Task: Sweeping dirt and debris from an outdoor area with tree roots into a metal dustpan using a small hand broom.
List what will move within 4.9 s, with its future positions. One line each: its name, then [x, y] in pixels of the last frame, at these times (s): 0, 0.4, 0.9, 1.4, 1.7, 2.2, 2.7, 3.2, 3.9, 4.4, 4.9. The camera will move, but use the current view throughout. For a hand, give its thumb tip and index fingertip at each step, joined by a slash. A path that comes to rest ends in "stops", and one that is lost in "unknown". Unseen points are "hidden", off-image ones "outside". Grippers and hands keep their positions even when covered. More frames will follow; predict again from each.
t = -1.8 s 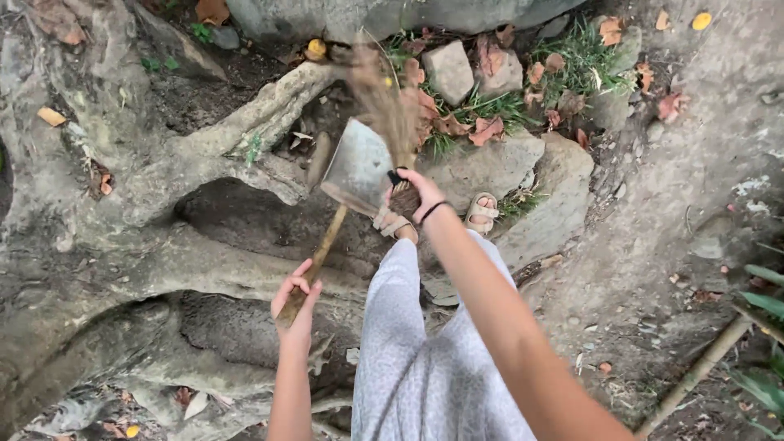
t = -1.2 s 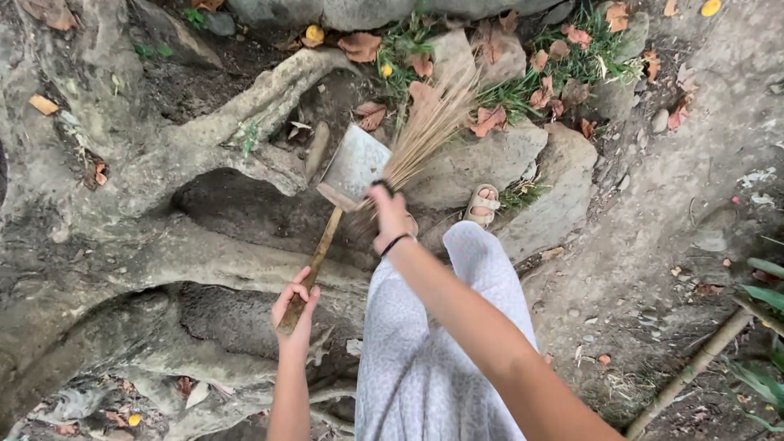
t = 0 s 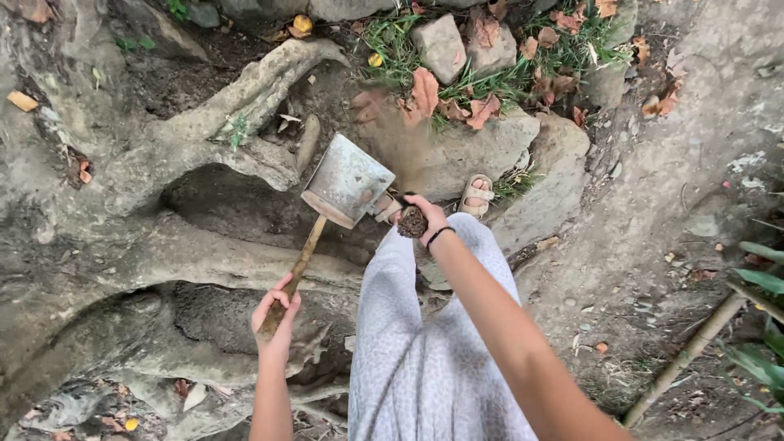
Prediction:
metal dustpan with wooden handle: [338, 196] [345, 186] [383, 162] [415, 162] [427, 160] [453, 138] [404, 130] [394, 100] [408, 92] [488, 73] [560, 47]
straw hand broom: [407, 165] [412, 170] [439, 148] [433, 139] [562, 165] [623, 153] [486, 119] [501, 136] [520, 98] [557, 132] [611, 118]
left hand: [297, 296]/[285, 307] [298, 285]/[286, 296] [320, 263]/[306, 273] [349, 255]/[338, 265] [357, 257]/[345, 268] [368, 237]/[359, 248] [312, 205]/[299, 209] [294, 174]/[278, 184] [304, 149]/[286, 151] [366, 113]/[349, 112] [458, 76]/[448, 72]
right hand: [401, 198]/[396, 204] [420, 199]/[417, 203] [428, 197]/[420, 205] [421, 196]/[415, 200] [549, 198]/[534, 200] [566, 180]/[553, 184] [442, 169]/[431, 170] [442, 190]/[431, 194] [515, 133]/[501, 136] [548, 153]/[533, 154] [588, 142]/[579, 142]

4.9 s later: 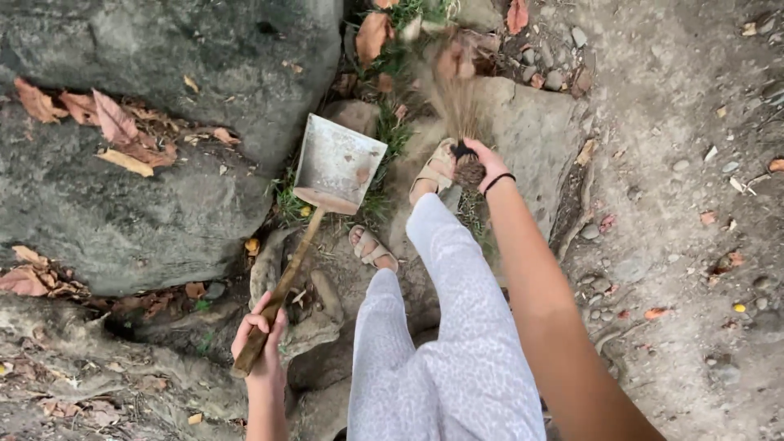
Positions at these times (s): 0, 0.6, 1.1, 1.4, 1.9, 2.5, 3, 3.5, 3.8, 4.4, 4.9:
metal dustpan with wooden handle: [333, 183] [332, 175] [341, 164] [362, 142] [381, 116] [380, 94] [368, 81] [387, 47] [379, 0] outside outside
straw hand broom: [458, 110] [414, 115] [419, 115] [473, 103] [462, 105] [510, 103] [475, 66] [528, 49] outside outside outside
left hand: [280, 312]/[267, 329] [276, 303]/[264, 318] [289, 294]/[276, 309] [301, 273]/[289, 286] [303, 243]/[290, 255] [296, 228]/[283, 241] [304, 207]/[294, 218] [305, 164]/[293, 171] [310, 123]/[293, 124] [305, 52]/[295, 49] outside
right hand: [462, 145]/[454, 152] [406, 160]/[400, 166] [410, 154]/[402, 159] [480, 121]/[471, 129] [481, 127]/[473, 135] [503, 142]/[487, 146] [464, 112]/[449, 121] [465, 79]/[463, 83] outside/[404, 7] outside [551, 26]/[542, 33]

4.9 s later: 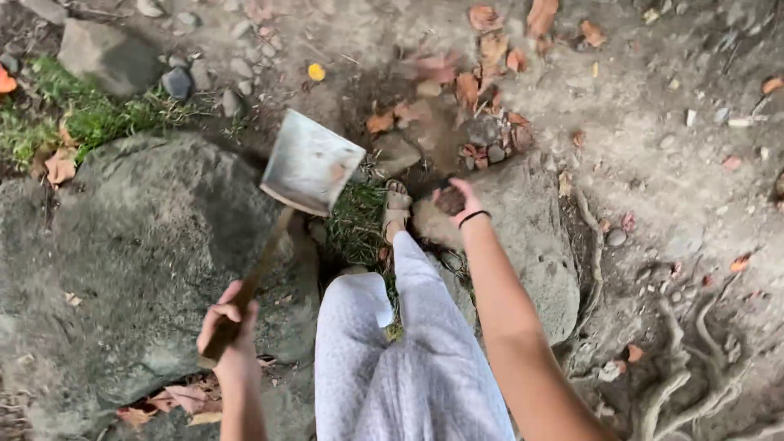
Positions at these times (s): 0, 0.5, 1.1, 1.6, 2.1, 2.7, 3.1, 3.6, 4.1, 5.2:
metal dustpan with wooden handle: [305, 179] [303, 141] [262, 96] [84, 50] outside outside outside outside outside outside
straw hand broom: [441, 149] [443, 157] [471, 164] [311, 54] [312, 16] outside outside outside outside outside
left hand: [247, 304]/[240, 314] [218, 264]/[204, 275] [151, 244]/[132, 259] outside outside outside outside outside outside outside
right hand: [453, 177]/[450, 182] [449, 190]/[442, 195] [451, 179]/[447, 183] [277, 105]/[276, 112] [340, 59]/[339, 68] outside outside/[186, 5] outside outside outside

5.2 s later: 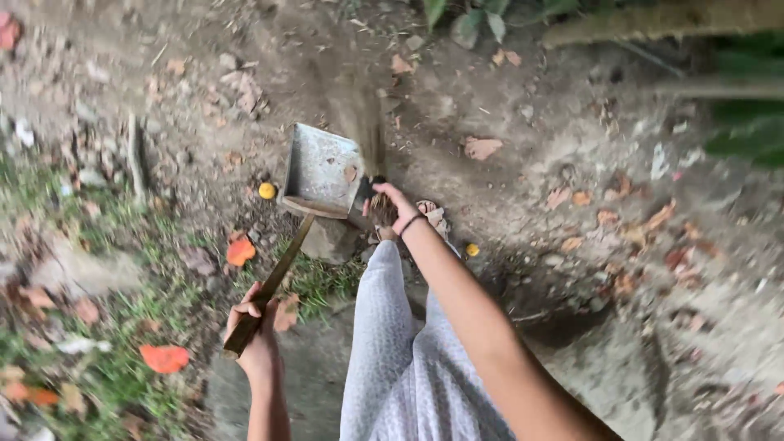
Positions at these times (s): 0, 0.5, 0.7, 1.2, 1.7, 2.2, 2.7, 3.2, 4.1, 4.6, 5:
metal dustpan with wooden handle: [320, 187] [319, 176] [309, 184] [329, 178] [364, 164] [393, 172] [444, 176] [485, 190] [550, 218] [575, 214] [583, 218]
straw hand broom: [370, 145] [355, 147] [362, 174] [499, 224] [429, 207] [496, 241] [544, 246] [601, 218] [581, 235] [527, 285] [591, 333]
left hand: [270, 303]/[258, 313] [245, 282]/[231, 289] [238, 282]/[224, 289] [246, 261]/[235, 267] [261, 233]/[257, 243] [291, 231]/[285, 235] [343, 231]/[335, 236] [397, 243]/[392, 252] [477, 247]/[475, 248] [511, 230]/[511, 234] [525, 232]/[531, 230]
right hand: [372, 189]/[366, 195] [334, 181]/[329, 190] [312, 211]/[312, 212] [487, 271]/[477, 270] [388, 256]/[384, 256] [474, 290]/[466, 289] [518, 285]/[508, 281] [603, 256]/[584, 245] [566, 270]/[549, 264] [528, 334]/[503, 323] [570, 357]/[554, 352]

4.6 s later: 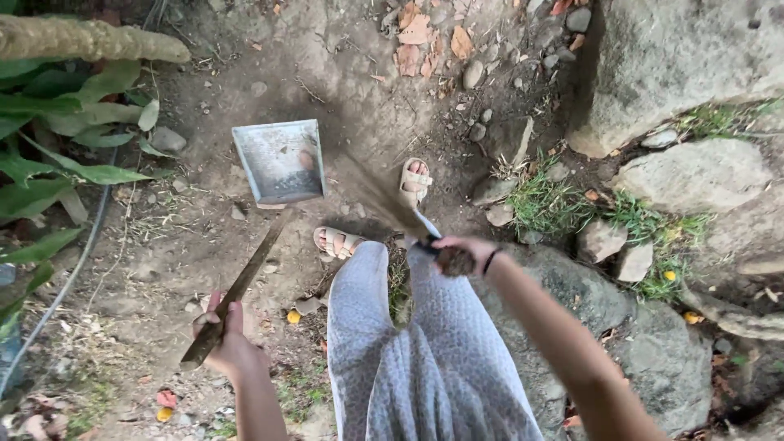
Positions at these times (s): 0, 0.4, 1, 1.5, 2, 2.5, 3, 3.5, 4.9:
metal dustpan with wooden handle: [283, 179] [296, 166] [355, 107] [348, 51] [310, 9] [336, 3] outside outside outside
straw hand broom: [394, 208] [499, 147] [514, 145] [507, 99] [498, 54] [548, 30] [535, 44] outside outside
left hand: [228, 305]/[218, 320] [238, 289]/[221, 300] [263, 237]/[245, 246] [239, 168]/[218, 171] [210, 136]/[187, 138] [229, 120]/[207, 121] [241, 96]/[220, 96] [242, 99]/[221, 100] [341, 29]/[330, 20]
right hand: [434, 244]/[430, 245] [499, 200]/[496, 203] [512, 196]/[509, 197] [490, 154]/[484, 161] [495, 113]/[491, 125] [533, 88]/[526, 99] [537, 98]/[533, 119] [466, 28]/[459, 38] outside

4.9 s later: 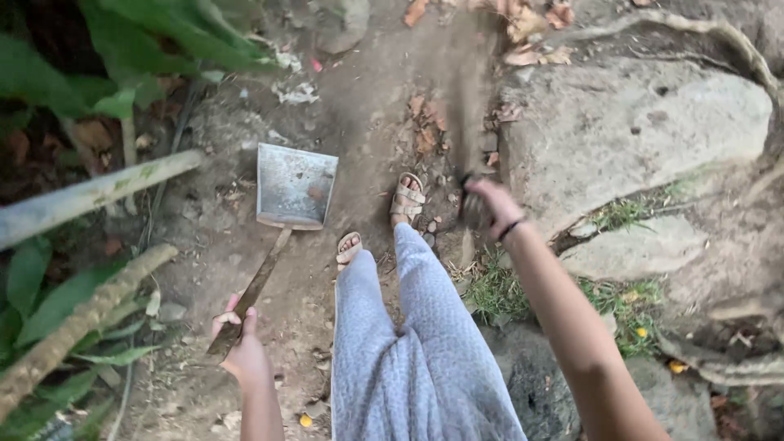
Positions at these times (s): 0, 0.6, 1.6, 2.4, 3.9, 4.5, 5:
metal dustpan with wooden handle: [293, 202] [329, 149] [424, 60] [431, 68] [467, 113] [460, 67] outside
straw hand broom: [469, 135] [506, 138] [460, 197] [450, 126] [458, 220] [491, 123] [507, 81]
left hand: [253, 311]/[240, 319] [251, 259]/[235, 267] [307, 98]/[292, 91] [305, 49]/[294, 34] [354, 89]/[352, 80] [352, 54]/[347, 40] [380, 7]/outside
right hand: [466, 184]/[467, 189] [509, 192]/[505, 199] [446, 226]/[434, 222] [407, 170]/[397, 166] [439, 215]/[434, 215] [472, 136]/[463, 131] [504, 94]/[491, 88]

